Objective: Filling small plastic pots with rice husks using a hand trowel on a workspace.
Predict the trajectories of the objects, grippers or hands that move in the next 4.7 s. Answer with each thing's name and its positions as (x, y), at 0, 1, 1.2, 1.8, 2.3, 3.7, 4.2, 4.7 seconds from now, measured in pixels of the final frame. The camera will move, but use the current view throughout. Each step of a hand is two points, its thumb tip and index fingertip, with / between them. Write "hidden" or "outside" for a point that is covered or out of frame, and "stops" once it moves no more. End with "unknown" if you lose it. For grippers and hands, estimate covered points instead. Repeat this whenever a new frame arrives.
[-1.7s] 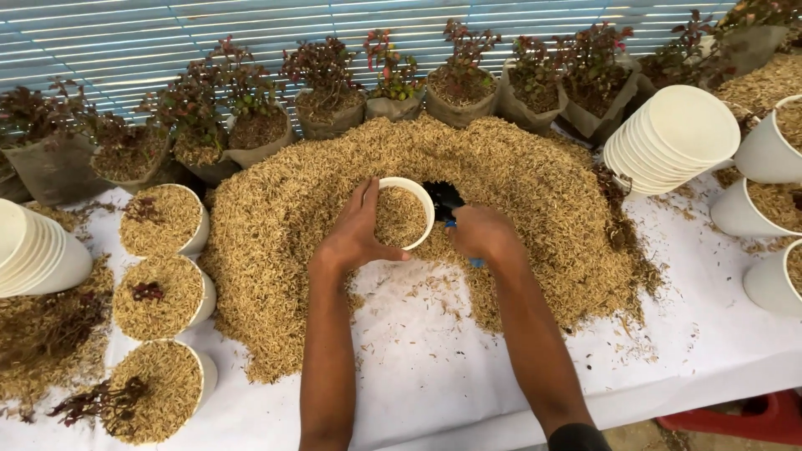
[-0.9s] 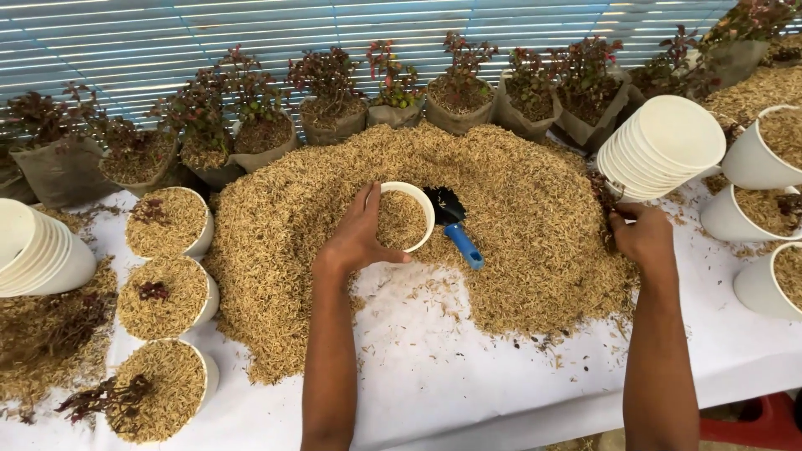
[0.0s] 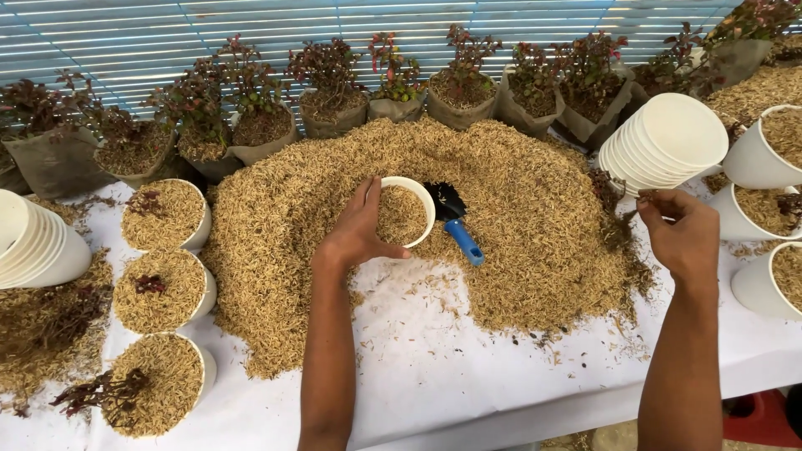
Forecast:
small red-leaved seedling: (637, 204) (436, 204) (412, 189) (402, 189) (398, 193) (384, 187) (391, 183) (392, 186)
left hand: (409, 260)/(376, 177) (398, 209)/(402, 185) (407, 214)/(408, 181) (400, 212)/(400, 180) (399, 215)/(396, 178) (392, 209)/(382, 174) (400, 202)/(396, 190) (396, 202)/(393, 193)
right hand: (641, 204)/(644, 200) (445, 203)/(440, 184) (415, 193)/(410, 174) (405, 205)/(402, 173) (400, 204)/(399, 194) (413, 201)/(402, 189) (398, 210)/(397, 201) (395, 220)/(391, 212)

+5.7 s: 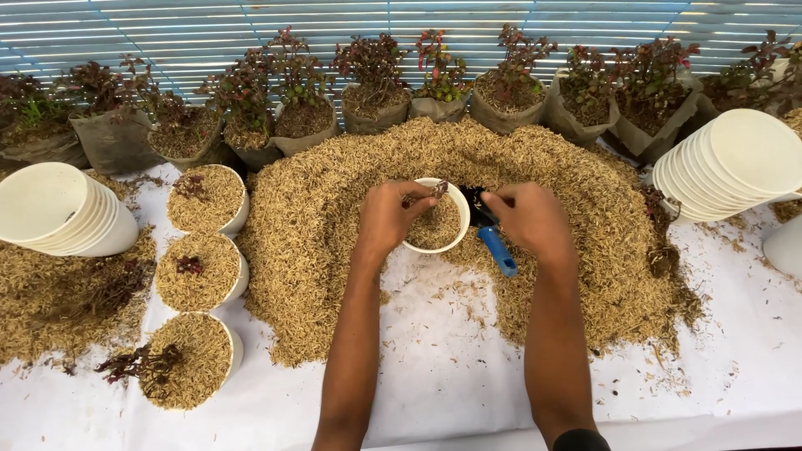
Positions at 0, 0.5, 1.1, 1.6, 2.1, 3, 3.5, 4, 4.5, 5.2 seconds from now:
hand trowel with blue handle: (485, 228) (487, 225) (512, 211) (537, 242) (502, 210) (494, 216) (531, 230) (503, 208) (518, 199) (496, 216)
small red-leaved seedling: (440, 190) (440, 199) (435, 201) (432, 199) (429, 198) (420, 183) (422, 186) (423, 187) (419, 184) (410, 182)
left hand: (434, 204)/(435, 196) (427, 211)/(426, 205) (424, 211)/(426, 203) (429, 209)/(428, 209) (423, 206)/(423, 198) (418, 196)/(416, 188) (422, 201)/(418, 192) (424, 199)/(419, 191) (417, 197)/(414, 188) (409, 193)/(406, 183)
right hand: (483, 215)/(486, 220) (486, 256)/(502, 257) (520, 234)/(534, 247) (551, 258)/(555, 270) (511, 236)/(525, 237) (517, 246)/(517, 221) (547, 254)/(554, 259) (520, 234)/(527, 216) (535, 228)/(539, 218) (523, 240)/(522, 225)

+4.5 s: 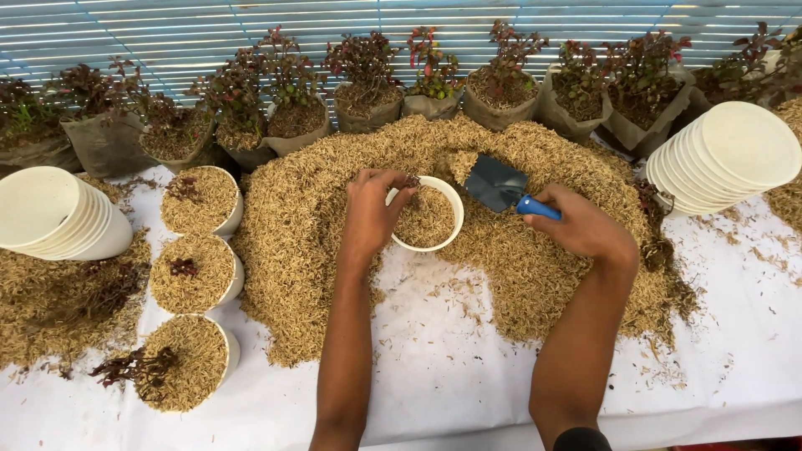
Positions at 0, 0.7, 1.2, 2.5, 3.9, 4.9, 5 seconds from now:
hand trowel with blue handle: (513, 195) (490, 213) (478, 227) (530, 224) (486, 203) (503, 201) (495, 205)
small red-leaved seedling: (412, 182) (404, 180) (406, 182) (424, 203) stops
left hand: (411, 195)/(407, 186) (402, 191)/(400, 180) (404, 193)/(403, 183) (427, 212)/(428, 202) stops
right hand: (530, 224)/(533, 214) (517, 236)/(516, 221) (497, 251)/(494, 234) (549, 242)/(545, 245) (495, 230)/(506, 228) (514, 230)/(522, 217) (510, 233)/(517, 215)

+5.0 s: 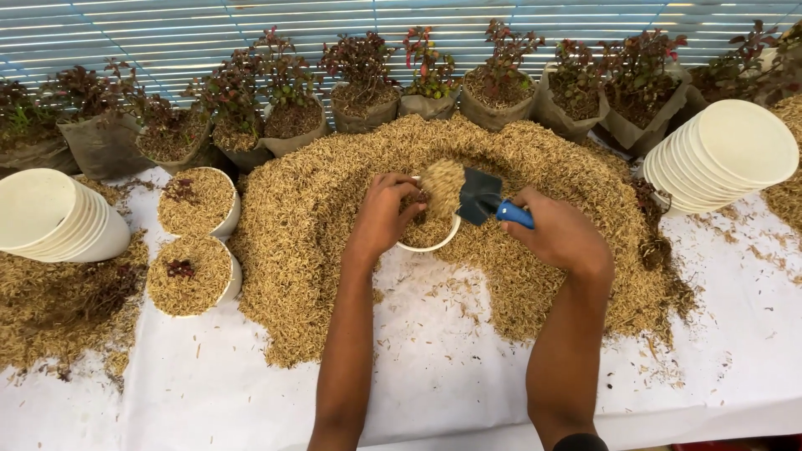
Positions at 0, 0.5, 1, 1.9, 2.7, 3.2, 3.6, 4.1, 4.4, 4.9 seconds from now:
hand trowel with blue handle: (491, 204) (530, 225) (499, 198) (487, 199) (492, 199) (488, 208) (488, 213) (492, 231) (489, 253) (496, 235)
right hand: (507, 233)/(513, 214) (547, 243)/(551, 263) (513, 229)/(523, 211) (500, 219)/(504, 216) (514, 228)/(520, 212) (513, 235)/(516, 220) (514, 239)/(517, 224) (513, 251)/(518, 243) (514, 267)/(514, 256) (516, 259)/(519, 242)

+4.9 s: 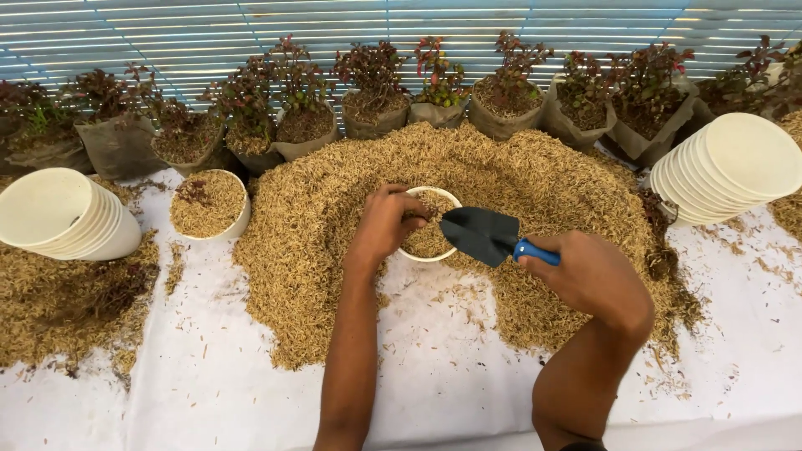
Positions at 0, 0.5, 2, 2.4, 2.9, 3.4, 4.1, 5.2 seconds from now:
hand trowel with blue handle: (504, 242) (487, 222) (521, 214) (485, 206) (486, 207) (496, 204) (492, 200) (504, 235)
left hand: (423, 227)/(427, 221) (422, 228)/(424, 222) (420, 223)/(423, 219) (418, 222)/(421, 218) (420, 223)/(424, 222) (417, 223)/(422, 222) (422, 217)/(423, 209) (427, 215)/(423, 204)
right hand: (523, 266)/(526, 249) (510, 246)/(508, 226) (531, 243)/(539, 226) (493, 232)/(503, 214) (500, 223)/(500, 218) (522, 220)/(511, 208) (518, 226)/(516, 206) (527, 246)/(521, 247)

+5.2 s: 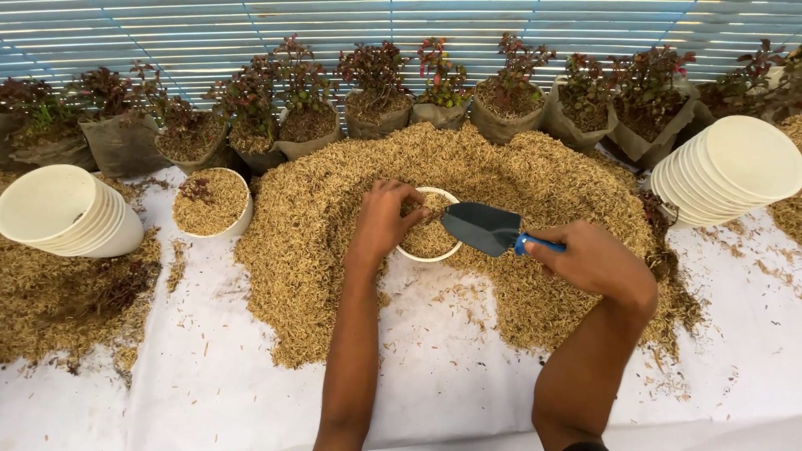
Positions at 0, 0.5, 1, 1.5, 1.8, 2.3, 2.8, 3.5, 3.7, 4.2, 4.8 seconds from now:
hand trowel with blue handle: (505, 236) (508, 245) (551, 241) (553, 282) (526, 320) (506, 277) (483, 237) (519, 216) (509, 216) (512, 193) (483, 208)
left hand: (428, 215)/(424, 204) (408, 198)/(419, 192) (391, 171)/(391, 163) (378, 228)/(389, 214) (390, 256)/(399, 236) (398, 251)/(391, 246) (410, 251)/(412, 257) (430, 262)/(433, 264) (428, 267)/(424, 245) (410, 253)/(411, 245) (413, 252)/(413, 250)
right hand: (528, 246)/(522, 247) (535, 255)/(523, 250) (573, 257)/(570, 266) (579, 296)/(579, 307) (558, 327)/(551, 324) (519, 293)/(523, 297) (481, 250)/(492, 249) (525, 237)/(533, 233) (515, 240)/(523, 235) (523, 221)/(533, 211) (509, 222)/(512, 216)

